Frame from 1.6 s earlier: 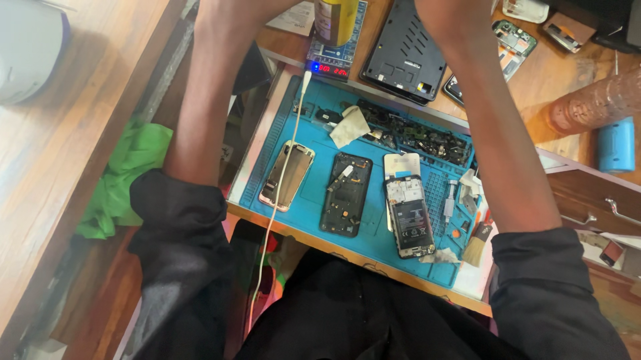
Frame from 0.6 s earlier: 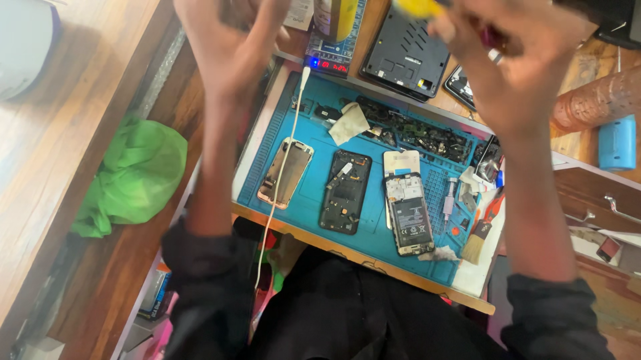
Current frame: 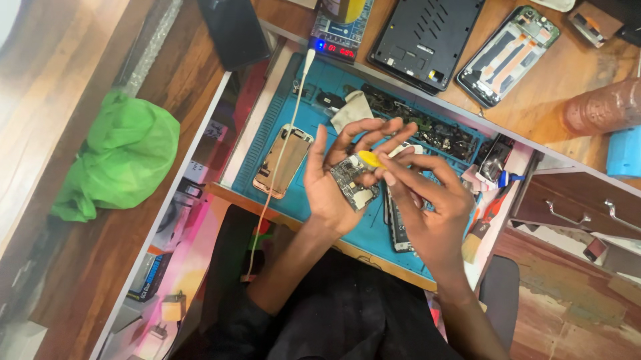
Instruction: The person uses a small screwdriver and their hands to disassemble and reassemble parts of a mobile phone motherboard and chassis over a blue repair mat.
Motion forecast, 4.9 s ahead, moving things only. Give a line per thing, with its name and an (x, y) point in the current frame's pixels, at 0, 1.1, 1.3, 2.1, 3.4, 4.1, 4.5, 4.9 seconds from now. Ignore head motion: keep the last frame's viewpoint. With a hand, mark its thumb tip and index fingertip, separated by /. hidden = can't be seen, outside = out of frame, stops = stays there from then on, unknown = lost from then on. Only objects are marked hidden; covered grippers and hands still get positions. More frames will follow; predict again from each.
yellow and pink toothbrush: (411, 182) (408, 215) (409, 214) (413, 226) (404, 232) (408, 228) (410, 221) (411, 211)
phone motherboard: (354, 180) (356, 181) (363, 178) (362, 179) (365, 179) (378, 181) (377, 185) (385, 186)
left hand: (317, 125)/(377, 124) (318, 127)/(396, 141) (322, 123)/(399, 144) (311, 123)/(394, 151) (305, 130)/(406, 158) (319, 131)/(420, 112) (316, 137)/(407, 108) (314, 137)/(412, 120)
right hand: (387, 178)/(384, 156) (386, 209)/(378, 192) (390, 210)/(384, 193) (390, 216)/(388, 205) (379, 221)/(380, 210) (387, 218)/(387, 200) (383, 219)/(383, 199) (383, 212)/(382, 193)

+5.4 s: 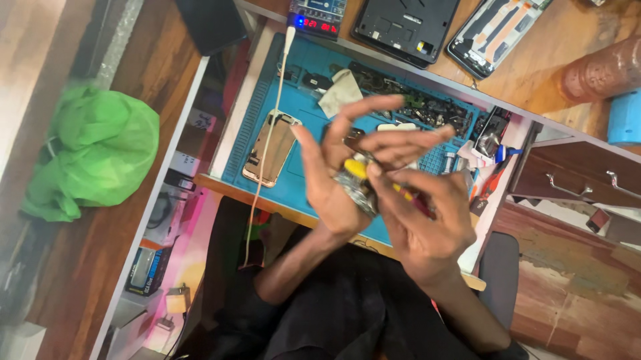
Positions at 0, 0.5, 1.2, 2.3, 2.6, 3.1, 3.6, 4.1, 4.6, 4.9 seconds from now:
yellow and pink toothbrush: (404, 192) (417, 204) (419, 192) (410, 211) (415, 224) (459, 221) (527, 213) (541, 239) (579, 246) (587, 251)
phone motherboard: (358, 185) (355, 180) (372, 191) (355, 167) (352, 169) (394, 197) (464, 236) (467, 275) (500, 281) (518, 293)
left hand: (290, 125)/(391, 107) (287, 121)/(390, 112) (323, 126)/(419, 114) (297, 107)/(383, 94) (286, 105)/(372, 102) (305, 164)/(436, 166) (462, 309)/(475, 182) (461, 319)/(475, 227) (477, 331)/(486, 221) (480, 329)/(486, 232)
right hand: (376, 197)/(372, 179) (390, 202)/(385, 187) (389, 189)/(386, 175) (382, 205)/(379, 193) (389, 219)/(390, 207) (437, 224)/(424, 177) (512, 224)/(486, 209) (533, 270)/(487, 237) (565, 280)/(510, 234) (566, 279)/(517, 235)

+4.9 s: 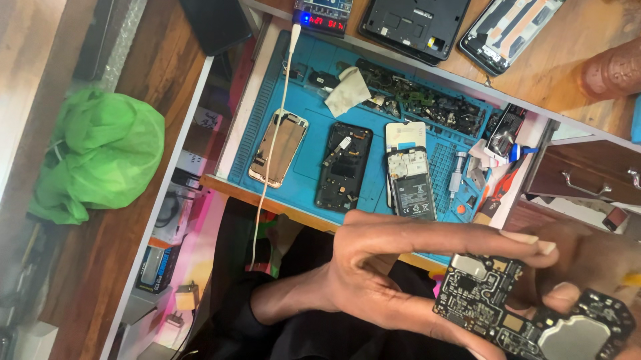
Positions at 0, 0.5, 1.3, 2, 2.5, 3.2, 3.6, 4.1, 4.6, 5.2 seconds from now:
yellow and pink toothbrush: (602, 267) (619, 277) (522, 239) (535, 240) (546, 244) (540, 244) (534, 236) (519, 231) (527, 240) (541, 248)
phone motherboard: (529, 312) (521, 312) (461, 266) (440, 227) (445, 226) (437, 227) (433, 227) (428, 231) (430, 236) (439, 242)
left hand: (489, 353)/(497, 250) (483, 355)/(497, 253) (461, 311)/(462, 208) (464, 285)/(455, 187) (468, 270)/(457, 183) (459, 276)/(442, 175) (462, 278)/(442, 178) (467, 258)/(443, 183) (453, 286)/(433, 182) (458, 293)/(435, 192)
right hand: (579, 296)/(527, 246) (578, 290)/(533, 242) (468, 228)/(463, 209) (504, 242)/(491, 237) (520, 247)/(504, 235) (523, 245)/(506, 232) (513, 234)/(486, 240) (497, 220)/(471, 223) (510, 248)/(480, 235) (520, 268)/(501, 237)

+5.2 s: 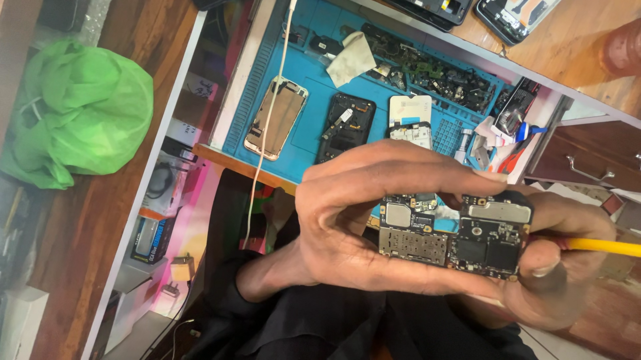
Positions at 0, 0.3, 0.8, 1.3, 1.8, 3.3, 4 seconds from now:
yellow and pink toothbrush: (565, 244) (566, 244) (561, 241) (562, 240) (555, 245) (506, 212) (502, 209)
phone motherboard: (456, 233) (456, 234) (455, 232) (455, 231) (453, 219) (507, 237) (506, 232)
left hand: (479, 295)/(465, 181) (471, 295)/(456, 177) (474, 289)/(457, 180) (472, 287)/(455, 180) (477, 275)/(458, 166) (473, 269)/(471, 153) (472, 264)/(470, 149)
right hand: (541, 265)/(519, 228) (546, 267)/(506, 233) (546, 261)/(503, 236) (546, 261)/(501, 230) (567, 272)/(513, 218) (464, 214)/(537, 103) (477, 203)/(540, 103)

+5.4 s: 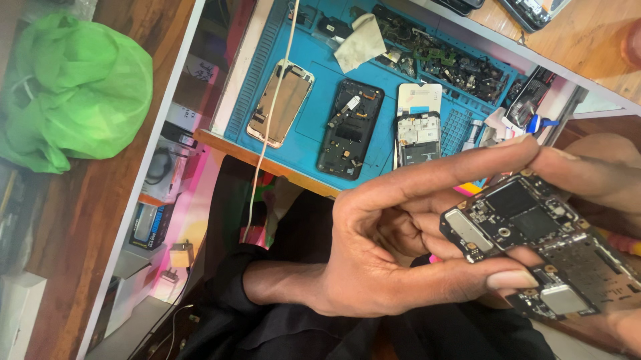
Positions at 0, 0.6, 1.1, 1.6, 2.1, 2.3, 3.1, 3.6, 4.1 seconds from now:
yellow and pink toothbrush: (531, 212) (535, 215) (546, 216) (583, 231) (585, 231) (594, 232) (424, 146) (406, 163) (399, 188)
phone motherboard: (538, 240) (536, 242) (538, 241) (538, 242) (534, 237) (530, 233) (325, 134) (355, 149) (365, 154)
phone chassis with battery: (438, 140) (438, 140) (438, 140) (438, 140) (438, 140) (438, 140) (438, 140) (438, 140) (435, 161)
left hand: (497, 273)/(497, 170) (497, 272)/(497, 167) (500, 270)/(500, 162) (503, 269)/(509, 149) (496, 266)/(506, 150) (496, 265)/(506, 149) (320, 148)/(311, 95) (332, 137)/(342, 100) (349, 138)/(355, 118)
right hand: (557, 177)/(514, 182) (541, 169)/(512, 190) (537, 164)/(508, 190) (543, 179)/(515, 180) (539, 162)/(507, 183) (539, 158)/(504, 197) (402, 150)/(434, 103) (375, 150)/(396, 109) (402, 164)/(428, 135)

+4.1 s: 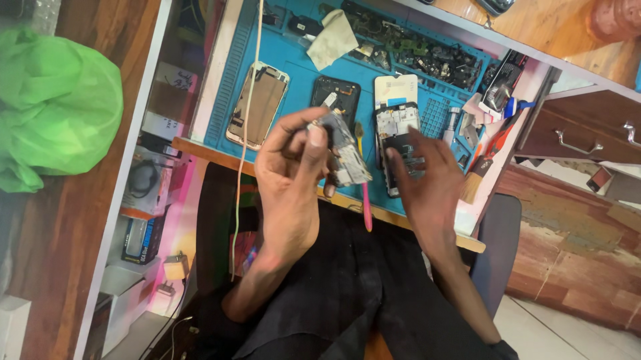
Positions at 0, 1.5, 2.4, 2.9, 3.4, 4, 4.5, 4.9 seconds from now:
phone motherboard: (340, 148) (373, 156) (317, 136) (346, 122) (360, 137) (362, 131) (320, 127) (293, 124)
phone chassis with battery: (402, 149) (402, 176) (404, 145) (385, 170) (385, 176) (386, 177) (390, 164) (404, 139)
left hand: (321, 133)/(328, 114) (353, 145)/(366, 148) (295, 133)/(316, 133) (344, 123)/(345, 99) (338, 147)/(359, 122) (345, 132)/(367, 117) (339, 121)/(335, 103) (308, 124)/(298, 91)
right hand: (386, 157)/(410, 126) (402, 181)/(407, 143) (385, 152)/(425, 110) (376, 175)/(391, 122) (379, 177)/(387, 130) (380, 171)/(387, 128) (403, 162)/(409, 124) (410, 142)/(429, 110)

